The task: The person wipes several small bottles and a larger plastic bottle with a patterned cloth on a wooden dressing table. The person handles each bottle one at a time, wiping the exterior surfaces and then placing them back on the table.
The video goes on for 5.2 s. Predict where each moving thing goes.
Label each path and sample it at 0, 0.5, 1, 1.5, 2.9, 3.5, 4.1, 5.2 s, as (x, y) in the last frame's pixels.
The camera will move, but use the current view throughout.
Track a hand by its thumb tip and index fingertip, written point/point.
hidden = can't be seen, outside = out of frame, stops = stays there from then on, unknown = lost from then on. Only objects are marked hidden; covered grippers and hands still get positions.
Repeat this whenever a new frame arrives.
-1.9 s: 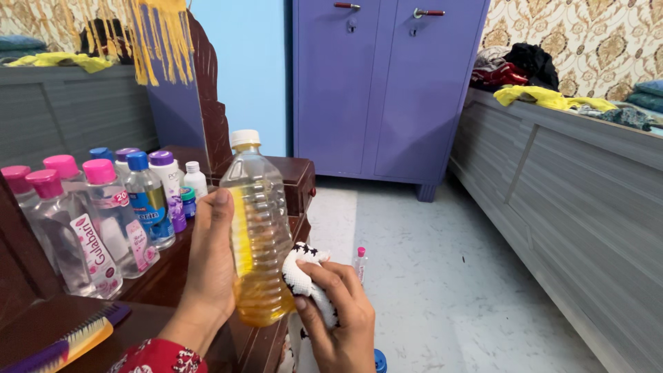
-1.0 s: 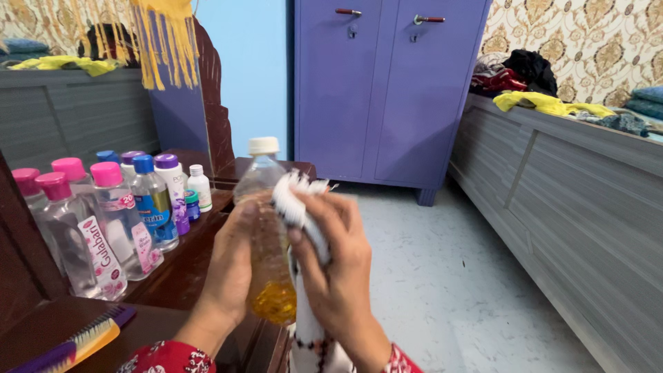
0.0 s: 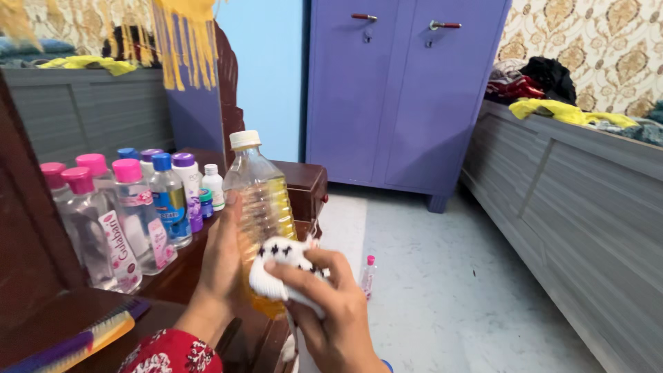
clear plastic oil bottle with white cap: (261, 220) (300, 240) (263, 220) (267, 220) (259, 286) (259, 284) (252, 284) (243, 287)
white patterned cloth: (288, 275) (337, 264) (306, 281) (283, 281) (297, 256) (278, 259) (284, 253) (275, 302)
left hand: (227, 199)/(266, 194) (284, 207)/(316, 205) (237, 190)/(260, 183) (246, 196)/(261, 199) (272, 275)/(273, 233) (264, 278)/(251, 229) (266, 247)/(246, 218) (245, 238)/(224, 209)
right hand: (291, 304)/(277, 267) (338, 248)/(338, 215) (305, 289)/(300, 261) (291, 298)/(278, 265) (299, 271)/(291, 239) (281, 271)/(277, 243) (279, 259)/(278, 232) (241, 235)/(233, 212)

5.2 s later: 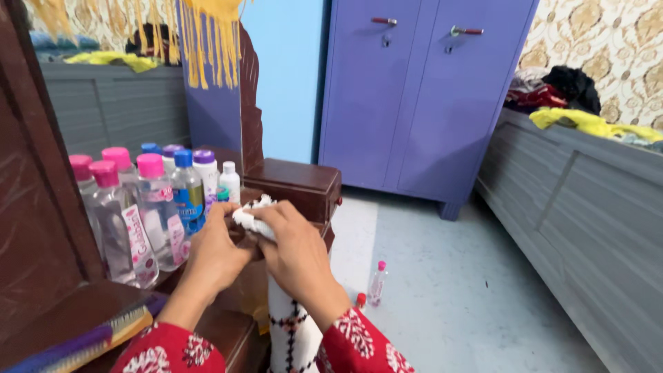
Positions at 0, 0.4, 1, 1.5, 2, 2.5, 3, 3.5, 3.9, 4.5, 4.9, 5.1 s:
clear plastic oil bottle with white cap: (254, 287) (251, 287) (256, 287) (260, 273) (254, 263) (261, 268) (253, 276) (244, 267) (218, 225) outside outside outside
white patterned cloth: (287, 306) (291, 324) (290, 328) (312, 304) (307, 292) (318, 284) (277, 283) (275, 289) (290, 310) outside outside outside
left hand: (257, 238)/(237, 209) (256, 247)/(237, 211) (259, 242)/(242, 212) (264, 244)/(252, 215) (250, 238)/(253, 208) (265, 232)/(262, 206) (250, 232)/(258, 204) (250, 227)/(247, 199) (215, 186)/(201, 156) outside outside outside
right hand: (255, 237)/(247, 213) (253, 237)/(250, 218) (268, 238)/(257, 223) (300, 213)/(309, 208) (345, 217)/(313, 222) (355, 226)/(331, 210) (274, 205)/(266, 202) (273, 273)/(274, 247) (287, 279)/(277, 255) outside outside outside

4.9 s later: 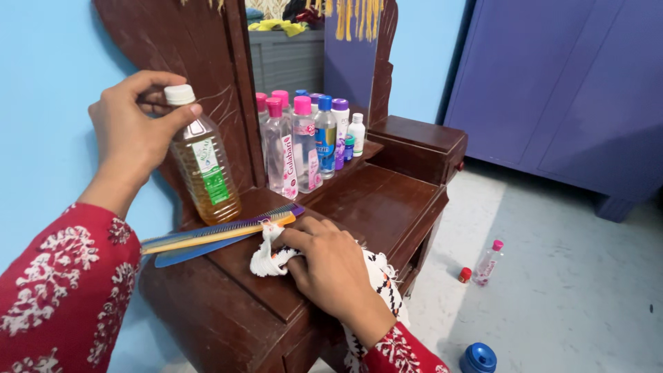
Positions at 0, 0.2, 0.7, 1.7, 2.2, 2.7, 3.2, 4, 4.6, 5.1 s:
clear plastic oil bottle with white cap: (203, 161) (209, 160) (210, 159) (203, 158) (203, 158) (208, 158) (209, 157) (229, 161) hidden hidden
white patterned cloth: (373, 278) (374, 276) (374, 278) (381, 294) (367, 331) (360, 333) (365, 337) (423, 296) (596, 332) outside
bunch of multicolored combs: (212, 237) (212, 237) (212, 237) (249, 244) (256, 245) stops
left hand: (197, 110)/(182, 88) (210, 111)/(194, 87) (216, 136)/(167, 75) (256, 254)/(254, 231) (251, 229)/(222, 196) (223, 202)/(176, 177) (219, 201)/(179, 177) (366, 191)/(341, 173) (485, 325)/(488, 294) outside/(481, 334)
right hand: (295, 262)/(278, 247) (294, 262)/(279, 247) (292, 264)/(278, 250) (302, 275)/(290, 257) (311, 276)/(299, 257) (314, 272)/(303, 254) (316, 274)/(304, 254) (433, 228)/(438, 211) (651, 291)/(654, 286) (621, 351)/(622, 351)

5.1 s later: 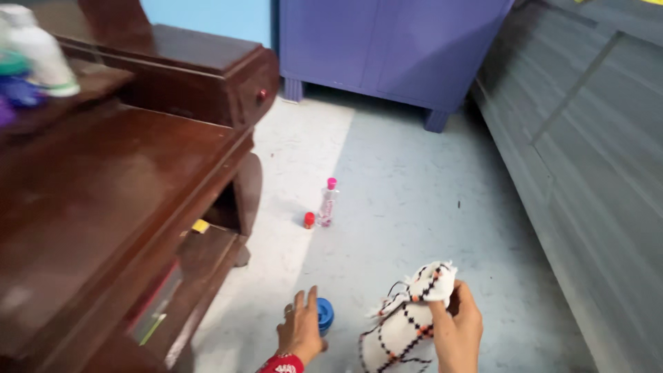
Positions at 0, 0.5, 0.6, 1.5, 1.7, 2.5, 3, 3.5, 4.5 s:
white patterned cloth: (406, 319) (396, 329) (391, 329) hidden hidden hidden hidden hidden outside
round blue jar: (323, 315) (314, 306) (313, 306) hidden hidden outside outside hidden hidden
left hand: (326, 350)/(312, 288) (316, 325)/(307, 291) (318, 324)/(306, 290) unknown
right hand: (432, 287)/(434, 284) (417, 311)/(419, 296) (414, 310)/(416, 296) unknown

